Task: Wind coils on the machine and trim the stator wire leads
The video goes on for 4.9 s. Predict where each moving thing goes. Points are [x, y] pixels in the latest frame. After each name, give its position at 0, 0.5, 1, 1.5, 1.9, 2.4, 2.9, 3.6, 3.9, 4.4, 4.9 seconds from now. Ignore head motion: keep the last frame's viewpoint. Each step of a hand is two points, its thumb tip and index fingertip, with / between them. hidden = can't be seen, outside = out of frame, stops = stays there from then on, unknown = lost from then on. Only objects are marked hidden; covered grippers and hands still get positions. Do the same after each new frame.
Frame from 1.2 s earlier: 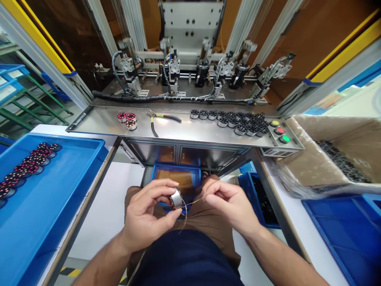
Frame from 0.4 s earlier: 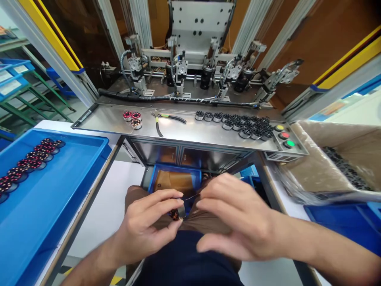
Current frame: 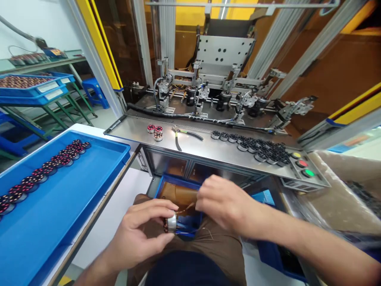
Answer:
stator with copper coils: [170, 223] [140, 206] [160, 201] [184, 204] [182, 206] [183, 207] [182, 207] [184, 213] [185, 216] [187, 215] [185, 211]
green and black cutting pliers: [181, 133] [180, 136] [212, 189] [208, 240] [204, 237] [203, 237] [206, 237] [204, 236] [205, 237] [204, 234] [214, 233]
left hand: [170, 232]/[175, 217] [140, 209]/[141, 197] [157, 201]/[159, 191] [186, 213]/[183, 194] [185, 215]/[183, 197] [186, 215]/[184, 198] [180, 213]/[183, 204] [182, 220]/[186, 209] [181, 223]/[186, 211] [182, 225]/[188, 213] [181, 218]/[186, 204]
right hand: [200, 201]/[199, 206] [178, 142]/[183, 136] [218, 202]/[205, 189] [209, 262]/[201, 222] [206, 257]/[197, 219] [206, 251]/[195, 220] [212, 259]/[201, 221] [207, 251]/[197, 220] [209, 256]/[200, 216] [207, 246]/[197, 215] [219, 257]/[207, 217]

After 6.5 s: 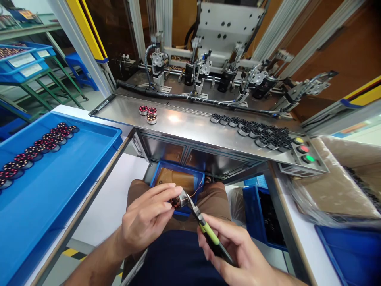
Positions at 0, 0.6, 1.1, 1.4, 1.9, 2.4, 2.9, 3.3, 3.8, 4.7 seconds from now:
stator with copper coils: [179, 199] [176, 196] [156, 196] [156, 194] [121, 205] [40, 162] hidden hidden hidden hidden
green and black cutting pliers: [207, 230] [218, 219] [218, 218] [215, 216] [212, 165] [180, 119] [180, 118] [180, 118] [179, 118] [187, 120]
stator with red coils: [143, 110] [143, 110] [143, 110] [143, 110] [143, 110] [143, 110] [143, 110] [143, 110] [138, 108] [182, 207]
left hand: [171, 206]/[174, 208] [166, 201]/[179, 200] [152, 204]/[151, 171] [151, 208]/[149, 170] [120, 219]/[115, 181] [49, 156]/[43, 153] [70, 155]/[65, 151] [78, 143]/[73, 138] [147, 101]/[147, 97] [179, 219]/[171, 194]
right hand: [211, 260]/[198, 212] [217, 244]/[212, 205] [217, 238]/[208, 205] [216, 235]/[206, 204] [213, 178]/[205, 153] [181, 124]/[184, 119] [182, 124]/[185, 119] [181, 122]/[183, 118] [182, 123]/[182, 116] [196, 215]/[202, 224]

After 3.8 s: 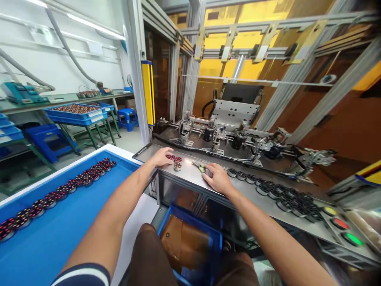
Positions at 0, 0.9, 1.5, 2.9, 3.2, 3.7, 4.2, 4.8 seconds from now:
green and black cutting pliers: [202, 169] [210, 175] stops
stator with red coils: [170, 156] [210, 266] [207, 266] [210, 264] [216, 273] [212, 265] [212, 277] [214, 277]
left hand: [178, 153]/[178, 150] [207, 281]/[207, 244] [209, 273]/[212, 244] [213, 282]/[208, 235] outside/[215, 244] outside/[222, 255] outside/[219, 263] outside/[220, 263]
right hand: [204, 174]/[204, 168] [229, 276]/outside outside outside [232, 277]/outside outside [233, 269]/[233, 284] [225, 283]/[227, 267]

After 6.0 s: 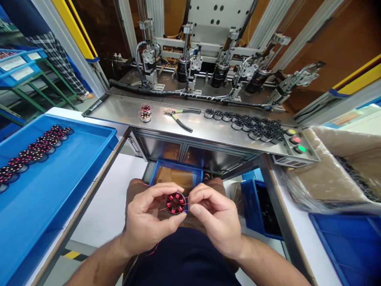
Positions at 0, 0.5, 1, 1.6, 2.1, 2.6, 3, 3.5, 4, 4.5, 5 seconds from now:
stator with red coils: [175, 203] [174, 205] [176, 207] [184, 213] [184, 206] [183, 199] [186, 196] [189, 205] [185, 200] [188, 205] [188, 210]
left hand: [182, 214]/[179, 192] [180, 218]/[182, 194] [181, 216]/[181, 193] [193, 231]/[193, 205] [194, 223]/[186, 192] [196, 230]/[185, 184] [178, 202]/[190, 187] [175, 228]/[178, 193] [188, 221]/[185, 195] [188, 219]/[180, 197] [183, 219]/[183, 202]
right hand: [190, 205]/[192, 207] [197, 208]/[194, 205] [194, 220]/[190, 221] [194, 242]/[186, 224] [202, 215]/[200, 212] [200, 201]/[195, 205] [201, 199]/[198, 203] [203, 202]/[200, 209] [202, 202]/[200, 210] [196, 196]/[195, 208] [196, 196]/[196, 207]

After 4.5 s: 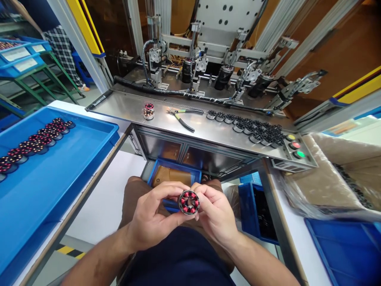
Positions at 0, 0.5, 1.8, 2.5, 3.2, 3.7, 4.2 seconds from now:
stator with red coils: [189, 202] [189, 207] [192, 200] [188, 198] [163, 202] [173, 199] [186, 207]
left hand: [189, 216]/[183, 193] [183, 216]/[185, 199] [190, 206]/[194, 199] [181, 249]/[173, 193] [148, 241]/[156, 195] [169, 201]/[178, 190] [181, 187]/[200, 220]
right hand: [197, 194]/[195, 206] [197, 194]/[196, 205] [208, 223]/[217, 183] [204, 199]/[203, 200] unknown

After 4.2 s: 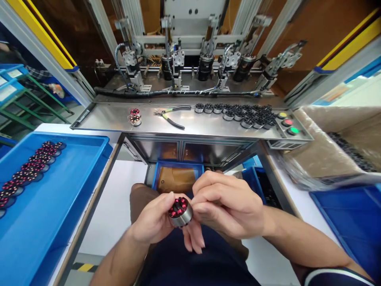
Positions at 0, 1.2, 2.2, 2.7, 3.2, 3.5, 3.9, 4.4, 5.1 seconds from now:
green and black cutting pliers: [170, 114] [170, 114] [170, 114] [170, 114] [170, 114] [170, 114] [170, 114] [168, 115] [184, 112]
stator with red coils: [180, 211] [177, 184] [187, 199] [184, 193] [185, 201] [183, 216] [175, 206] [132, 188] [127, 193]
left hand: [174, 191]/[198, 221] [181, 203]/[170, 189] [193, 217]/[191, 185] [187, 206]/[184, 184] [181, 206]/[192, 191] [181, 222]/[191, 209] [172, 210]/[182, 197] [137, 197]/[130, 182] [123, 194]/[123, 187]
right hand: [197, 208]/[194, 212] [186, 201]/[187, 212] [193, 210]/[192, 189] [201, 192]/[205, 199] [199, 203]/[200, 206] [214, 200]/[203, 199] [185, 215]/[185, 215] [170, 128]/[169, 113] [181, 116]/[175, 120]

